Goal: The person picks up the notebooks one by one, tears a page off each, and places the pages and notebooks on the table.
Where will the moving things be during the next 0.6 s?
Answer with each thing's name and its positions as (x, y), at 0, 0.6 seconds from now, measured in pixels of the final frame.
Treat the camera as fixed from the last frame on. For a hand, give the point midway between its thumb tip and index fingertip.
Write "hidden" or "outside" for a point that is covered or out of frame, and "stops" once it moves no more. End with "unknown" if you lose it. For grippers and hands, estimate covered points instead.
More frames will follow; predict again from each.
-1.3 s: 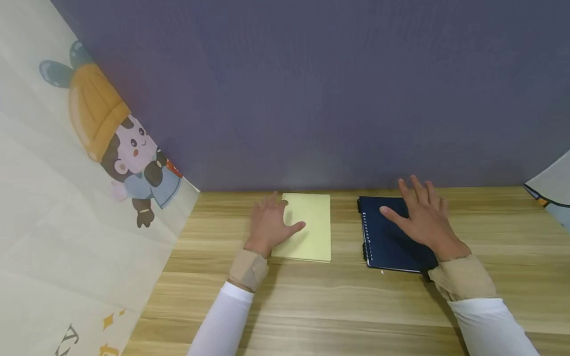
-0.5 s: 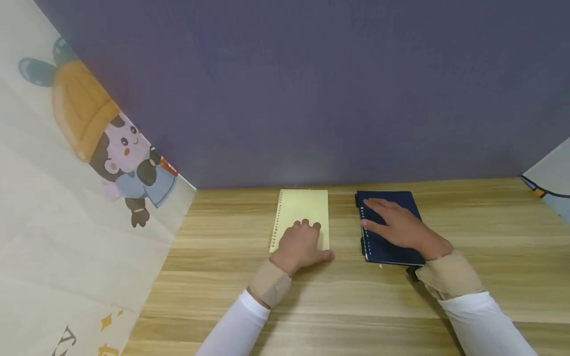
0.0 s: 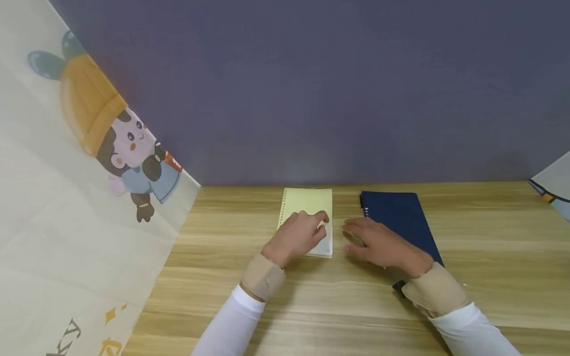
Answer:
left hand: (328, 227) (293, 207)
right hand: (347, 239) (328, 269)

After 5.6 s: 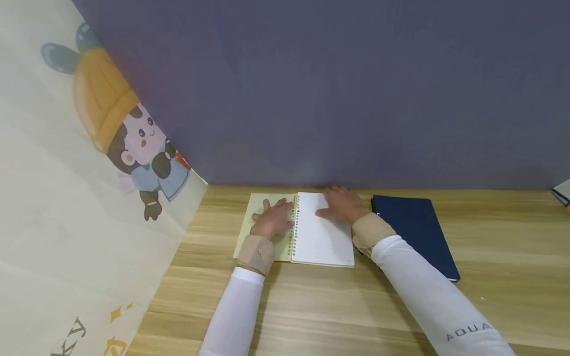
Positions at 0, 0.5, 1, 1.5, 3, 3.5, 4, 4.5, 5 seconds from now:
right hand: (324, 204) (332, 198) (337, 213) (336, 219) (336, 213) (338, 218) (342, 239) stops

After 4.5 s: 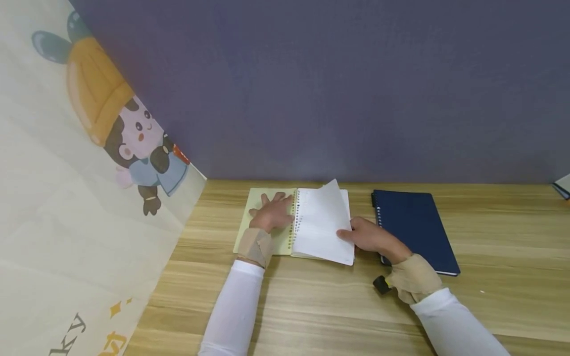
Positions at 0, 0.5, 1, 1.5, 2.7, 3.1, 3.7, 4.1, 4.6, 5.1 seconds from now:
white lined page: (322, 222) (323, 223) (330, 226) (349, 213) (324, 299) stops
right hand: (344, 238) (343, 236) (346, 233) (358, 206) (309, 325) (314, 303) (336, 256) stops

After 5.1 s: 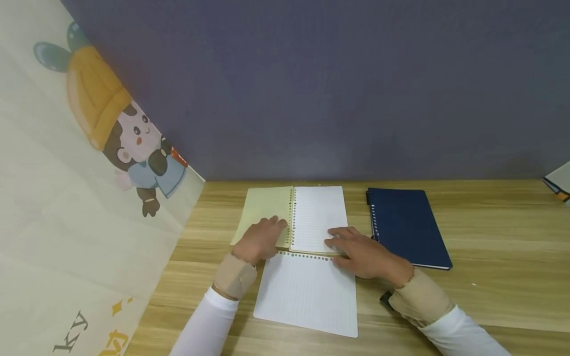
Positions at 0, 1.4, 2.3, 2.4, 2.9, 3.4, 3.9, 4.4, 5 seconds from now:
yellow spiral notebook: (292, 219) (317, 215) stops
dark blue spiral notebook: (408, 227) (408, 227) (408, 227) (407, 228) (407, 226) (409, 221) (400, 221) (376, 221) (372, 224)
left hand: (279, 240) (317, 241) (387, 247) (396, 253) (397, 256) (398, 248) (385, 208) (347, 186) (323, 209)
right hand: (332, 252) (339, 256) (440, 221) (440, 222) (437, 222) (440, 208) (415, 199) (392, 224) (395, 238)

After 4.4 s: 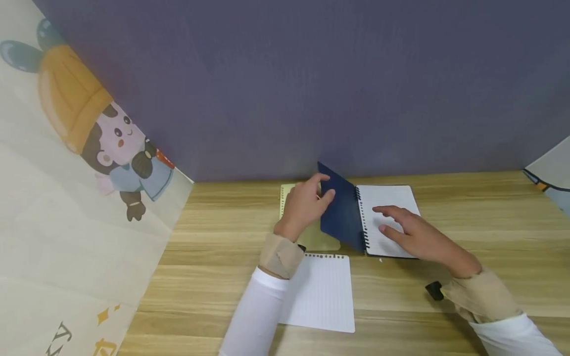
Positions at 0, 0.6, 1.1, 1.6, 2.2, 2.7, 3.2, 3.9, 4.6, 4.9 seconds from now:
left hand: (335, 184) (313, 206) (363, 217) (368, 217) stops
right hand: (381, 220) (384, 233) (384, 233) (384, 229) (380, 192) (377, 193) (378, 195) (412, 199) (422, 210) (421, 213)

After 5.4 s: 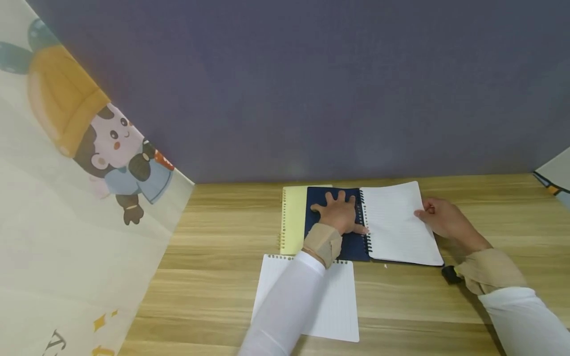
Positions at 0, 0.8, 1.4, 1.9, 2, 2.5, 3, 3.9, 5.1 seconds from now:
white lined page: (400, 223) (400, 219) (403, 221) (402, 227) (404, 225) (407, 224) (410, 229) (419, 231) (467, 199)
left hand: (365, 214) (364, 214) (363, 213) (364, 213) (363, 213) (362, 223) (361, 226) unknown
right hand: (427, 214) (429, 216) (431, 219) (428, 220) (425, 220) (430, 233) (432, 234) (445, 236) (490, 207)

